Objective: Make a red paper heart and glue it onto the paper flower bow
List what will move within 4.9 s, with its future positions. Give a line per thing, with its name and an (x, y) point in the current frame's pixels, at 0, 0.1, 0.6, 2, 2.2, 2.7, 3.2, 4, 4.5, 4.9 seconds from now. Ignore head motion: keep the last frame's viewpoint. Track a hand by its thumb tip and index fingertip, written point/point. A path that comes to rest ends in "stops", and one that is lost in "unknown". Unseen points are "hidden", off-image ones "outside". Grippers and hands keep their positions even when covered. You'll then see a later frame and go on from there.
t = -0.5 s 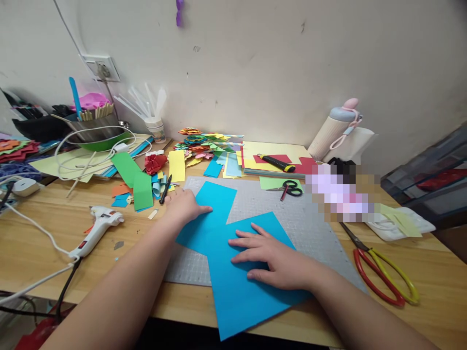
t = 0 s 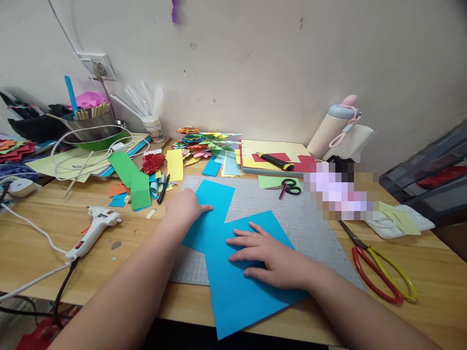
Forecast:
large blue square paper sheet: (250, 268) (250, 269) (251, 269) (256, 268) (258, 269) (255, 264) (259, 214) (253, 210) (230, 233) (224, 227)
narrow blue rectangular paper piece: (207, 215) (207, 215) (220, 212) (234, 195) stops
left hand: (212, 207)/(192, 199) (213, 207)/(193, 200) (217, 201)/(210, 201) (242, 251)/(232, 226) (241, 251)/(233, 224) (234, 228)/(231, 228) (213, 187)/(216, 195) (226, 203)/(229, 192) (216, 198)/(211, 184) (223, 263)/(223, 262)
right hand: (246, 276)/(230, 265) (247, 276)/(230, 264) (246, 276)/(229, 257) (271, 217)/(268, 213) (274, 214)/(270, 210) (275, 216)/(272, 214) (292, 198)/(288, 197) (280, 207)/(281, 181) (281, 224)/(263, 226) (257, 256)/(251, 253)

